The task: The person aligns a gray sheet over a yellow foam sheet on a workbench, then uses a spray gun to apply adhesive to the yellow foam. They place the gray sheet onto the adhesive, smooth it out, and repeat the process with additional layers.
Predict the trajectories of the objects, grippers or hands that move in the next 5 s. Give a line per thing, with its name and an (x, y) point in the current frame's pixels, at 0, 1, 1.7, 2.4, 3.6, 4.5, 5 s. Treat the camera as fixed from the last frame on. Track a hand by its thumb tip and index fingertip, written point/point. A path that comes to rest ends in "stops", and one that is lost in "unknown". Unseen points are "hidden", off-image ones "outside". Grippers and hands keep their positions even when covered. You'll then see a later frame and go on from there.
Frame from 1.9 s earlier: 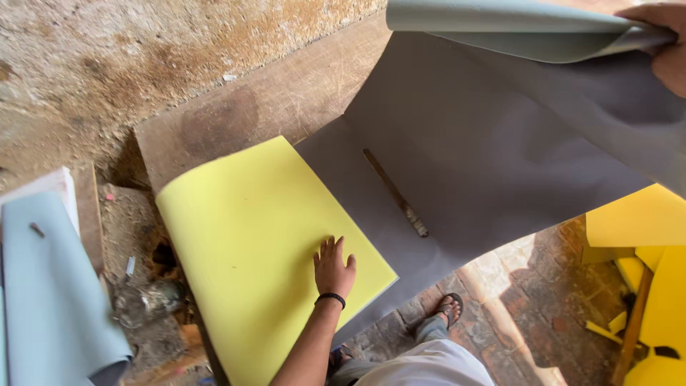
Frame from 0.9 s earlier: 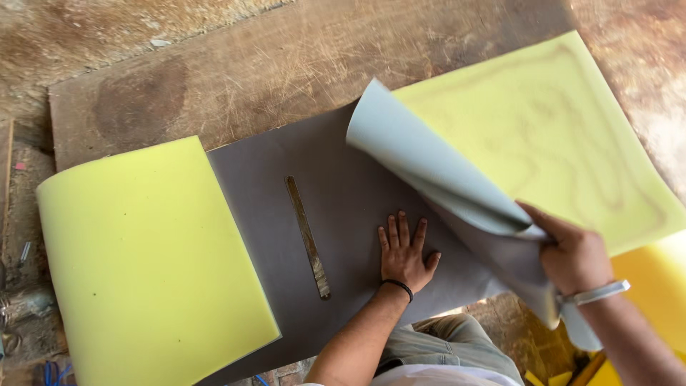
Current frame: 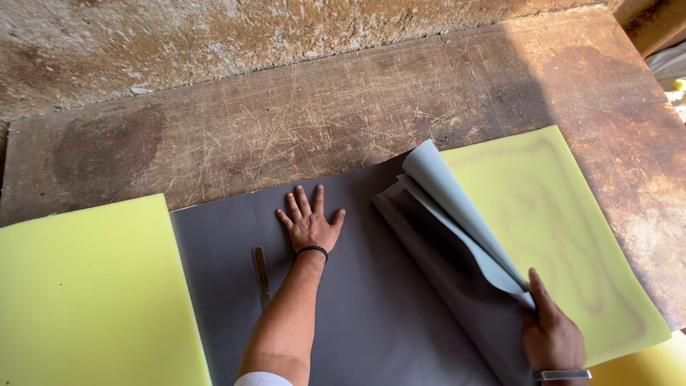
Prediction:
gray faux-leather sheet: (359, 284) (380, 375) (474, 264) (434, 211) (418, 265) (398, 273) (398, 273)
left hand: (342, 212)/(318, 186) (412, 289)/(402, 254) (449, 218)/(435, 190) (536, 184)/(527, 153) (434, 313)/(403, 290) (372, 217)/(350, 196) (493, 353)/(470, 317)
right hand: (525, 306)/(530, 270) (642, 324)/(657, 317) outside (663, 285)/(670, 275) (549, 295)/(540, 261) (517, 269)/(516, 248) (515, 292)/(504, 260)

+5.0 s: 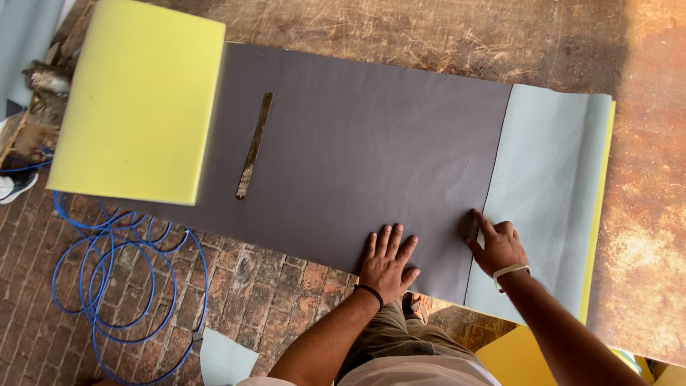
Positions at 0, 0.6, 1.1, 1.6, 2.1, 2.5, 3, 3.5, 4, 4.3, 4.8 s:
gray faux-leather sheet: (354, 166) (354, 166) (354, 166) (354, 166) (354, 166) (354, 166) (354, 166) (354, 166) (479, 208) (459, 203) (305, 159)
folded yellow foam sheet: (139, 107) (139, 107) (139, 107) (139, 107) (139, 107) (128, 136) (283, 169) (306, 169) (320, 169) (308, 164) (160, 128)
long metal blade: (254, 146) (254, 146) (254, 146) (303, 189) (309, 199) (311, 208) (468, 229) (447, 241) (458, 257) (462, 248) (265, 198)
left hand: (419, 268)/(414, 233) (386, 270)/(378, 238) (276, 216)/(263, 199) (312, 234)/(314, 231) (222, 185)/(193, 161) (215, 183)/(217, 174) (398, 260)/(411, 246) (273, 206)/(276, 205) (244, 235)/(251, 242) (232, 220)/(239, 216) (121, 188)/(127, 188)
right hand: (472, 238)/(479, 208) (491, 254)/(490, 226) (446, 257)/(457, 237) (353, 252)/(369, 242) (334, 246)/(334, 241) (335, 248)/(340, 245) (438, 258)/(448, 257) (433, 277)/(450, 286) (447, 289)/(471, 309) (448, 275)/(461, 290) (288, 238)/(301, 235)

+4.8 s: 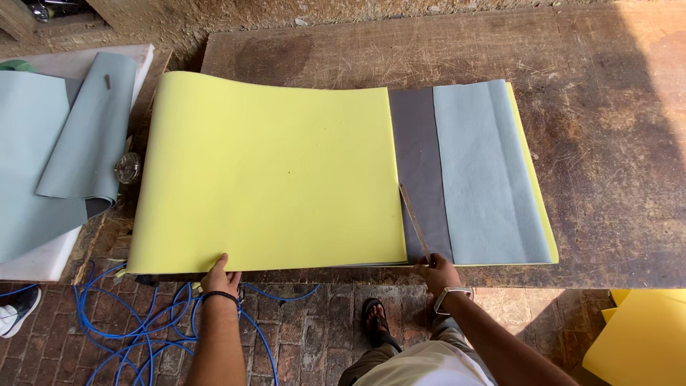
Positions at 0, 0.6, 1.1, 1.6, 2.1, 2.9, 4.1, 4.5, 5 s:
gray faux-leather sheet: (450, 177) (483, 164) (506, 164) stops
folded yellow foam sheet: (273, 177) (312, 166) (382, 148) outside stops
long metal blade: (414, 223) (453, 196) (523, 201) (560, 204) outside outside outside outside outside
left hand: (224, 251)/(223, 252) (324, 238)/(323, 241) (342, 244)/(323, 255) (436, 220)/(432, 207) (584, 240)/(590, 232) outside outside outside outside
right hand: (422, 267)/(428, 263) (447, 236)/(462, 235) (513, 246)/(513, 242) (550, 255)/(546, 248) outside/(683, 352) outside outside outside outside

